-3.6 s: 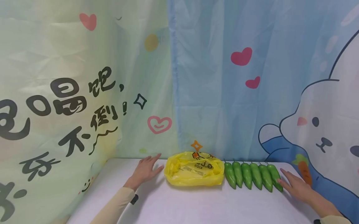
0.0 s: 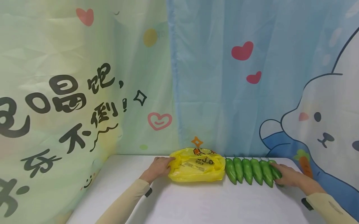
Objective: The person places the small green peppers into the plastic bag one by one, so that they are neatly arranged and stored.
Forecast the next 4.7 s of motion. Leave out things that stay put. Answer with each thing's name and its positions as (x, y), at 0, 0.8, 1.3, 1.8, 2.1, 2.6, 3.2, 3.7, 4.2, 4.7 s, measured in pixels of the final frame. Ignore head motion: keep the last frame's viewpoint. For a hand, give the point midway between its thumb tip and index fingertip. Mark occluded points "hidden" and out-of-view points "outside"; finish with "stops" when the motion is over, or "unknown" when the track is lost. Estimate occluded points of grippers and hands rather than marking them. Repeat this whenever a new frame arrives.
small green pepper: (276, 172) (277, 172) (277, 172) (278, 172) (278, 171) (277, 169) (277, 166) (274, 162) (267, 161) (258, 161)
right hand: (274, 171) (274, 169) (274, 169) (274, 169) (274, 168) (273, 166) (273, 163) (269, 159) (262, 159) (254, 159)

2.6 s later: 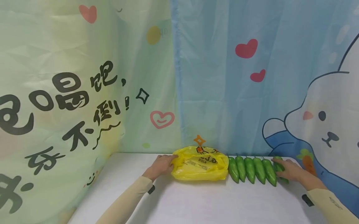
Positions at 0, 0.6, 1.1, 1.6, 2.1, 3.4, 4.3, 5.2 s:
small green pepper: (280, 169) (280, 166) (277, 162) (270, 160) (260, 160) (239, 154) (223, 155) (211, 158)
right hand: (276, 165) (276, 162) (272, 159) (265, 158) (256, 158) (234, 152) (219, 154) (208, 157)

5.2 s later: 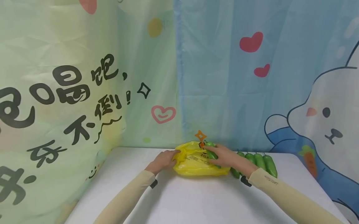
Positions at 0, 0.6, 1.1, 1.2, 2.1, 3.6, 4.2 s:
small green pepper: (212, 154) (203, 155) (196, 158) (195, 159) (189, 162) (189, 164) (190, 165)
right hand: (209, 153) (201, 153) (194, 156) (193, 156) (188, 158) (188, 161) (189, 161)

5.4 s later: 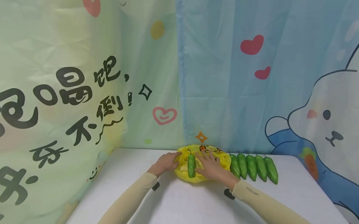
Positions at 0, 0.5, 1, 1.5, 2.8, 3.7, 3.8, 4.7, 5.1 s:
right hand: (199, 160) (206, 156) (213, 157) (217, 157) (228, 157) (240, 157) (243, 157) (258, 161) (266, 163)

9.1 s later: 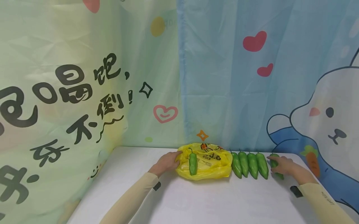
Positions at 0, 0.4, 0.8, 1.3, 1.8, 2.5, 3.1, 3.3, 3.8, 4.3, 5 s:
small green pepper: (276, 166) (275, 165) (272, 164) (267, 161) (262, 161) (251, 158) (243, 159) (241, 159) (233, 156) (227, 156) (217, 158)
right hand: (271, 162) (271, 161) (267, 160) (263, 159) (258, 157) (248, 156) (240, 158) (238, 157) (230, 156) (224, 155) (214, 156)

